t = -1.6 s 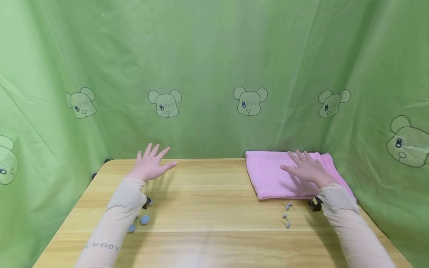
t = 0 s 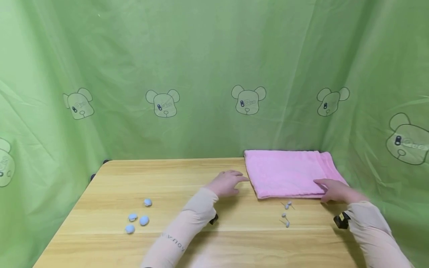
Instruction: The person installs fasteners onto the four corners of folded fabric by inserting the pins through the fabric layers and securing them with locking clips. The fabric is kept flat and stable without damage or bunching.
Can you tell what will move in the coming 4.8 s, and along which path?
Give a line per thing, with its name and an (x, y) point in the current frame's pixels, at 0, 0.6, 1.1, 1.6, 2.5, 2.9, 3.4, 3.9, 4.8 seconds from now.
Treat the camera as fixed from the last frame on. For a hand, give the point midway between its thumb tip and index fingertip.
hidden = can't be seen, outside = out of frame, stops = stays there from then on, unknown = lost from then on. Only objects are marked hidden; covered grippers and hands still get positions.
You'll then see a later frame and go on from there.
pink folded towel: (293, 174) (293, 173) (292, 172) (286, 170) (259, 168) (243, 169) (226, 171) (213, 179) (212, 194)
left hand: (254, 184) (270, 189) (272, 186) (264, 181) (238, 173) (223, 172) (202, 177) (187, 184) (183, 214)
right hand: (328, 190) (324, 188) (323, 184) (318, 182) (297, 172) (282, 170) (263, 172) (251, 182) (247, 208)

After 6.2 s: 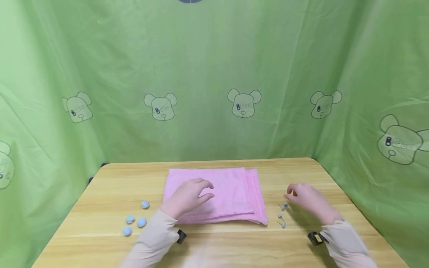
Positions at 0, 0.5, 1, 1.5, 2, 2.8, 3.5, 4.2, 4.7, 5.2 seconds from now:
small blue-headed pin: (286, 205) (286, 205) (284, 203) (283, 203) (284, 196) (243, 192) (232, 193) (232, 191) hidden hidden
left hand: (224, 190) (243, 205) (249, 214) (249, 213) (248, 204) (235, 185) (235, 183) (239, 186) (243, 190) (231, 191)
right hand: (295, 195) (296, 202) (295, 203) (295, 203) (293, 195) (252, 191) (242, 193) (245, 183) (243, 187) (244, 191)

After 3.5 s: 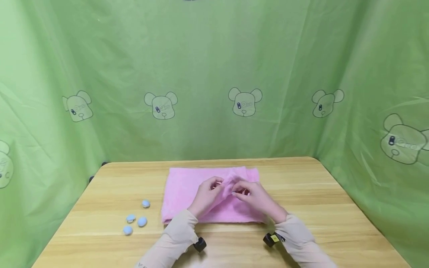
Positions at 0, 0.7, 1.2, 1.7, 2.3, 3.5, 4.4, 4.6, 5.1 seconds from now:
round blue locking cap: (146, 204) (146, 204) (146, 204) (146, 204) hidden (150, 196) (204, 173) (214, 171) (227, 177)
left hand: (236, 182) (240, 186) (244, 189) (231, 191) (171, 194) (165, 196) (217, 171) (226, 171) (239, 176)
right hand: (243, 192) (246, 183) (244, 186) (244, 190) stops

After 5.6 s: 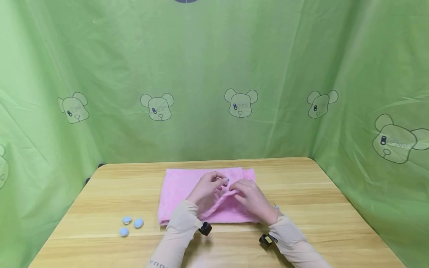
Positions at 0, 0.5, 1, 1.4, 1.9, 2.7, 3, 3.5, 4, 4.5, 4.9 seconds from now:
small blue-headed pin: hidden hidden hidden hidden hidden hidden hidden (217, 174) (199, 172) (199, 176) (199, 176)
round blue locking cap: (226, 180) (226, 181) (227, 182) (227, 184) (228, 185) (229, 187) (225, 176) (219, 159) hidden hidden hidden
left hand: (237, 179) (238, 180) (239, 183) (239, 185) (233, 180) (238, 193) (238, 190) (223, 173) (205, 173) (200, 177) (206, 171)
right hand: (240, 191) (240, 191) (240, 191) (239, 190) (241, 189) (241, 190) (243, 188) (269, 176) (285, 191) (284, 205) (283, 207)

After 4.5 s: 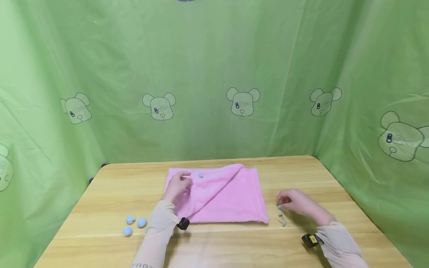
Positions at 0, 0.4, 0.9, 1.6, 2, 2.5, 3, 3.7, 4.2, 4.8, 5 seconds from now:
small blue-headed pin: (280, 207) (280, 207) (280, 207) (281, 208) (280, 207) (278, 198) (265, 189) (240, 184) (237, 183) stops
left hand: (202, 176) (208, 171) (248, 198) (256, 219) (256, 214) (251, 197) (243, 181) (237, 175) (239, 176) (243, 178) (243, 178)
right hand: (288, 204) (287, 207) (288, 207) (289, 208) (288, 207) (285, 197) (273, 187) (249, 183) (247, 181) (248, 180) (249, 176)

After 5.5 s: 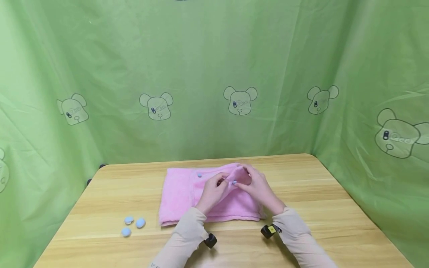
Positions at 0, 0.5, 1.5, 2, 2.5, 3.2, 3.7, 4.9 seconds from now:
round blue locking cap: (140, 223) (140, 223) (140, 223) (140, 223) (140, 223) (143, 220) (156, 199) (217, 170)
left hand: (241, 177) (243, 178) (224, 180) (177, 196) (157, 218) (158, 219) (172, 199) (230, 168)
right hand: (246, 173) (247, 176) (247, 178) (247, 178) (247, 179) stops

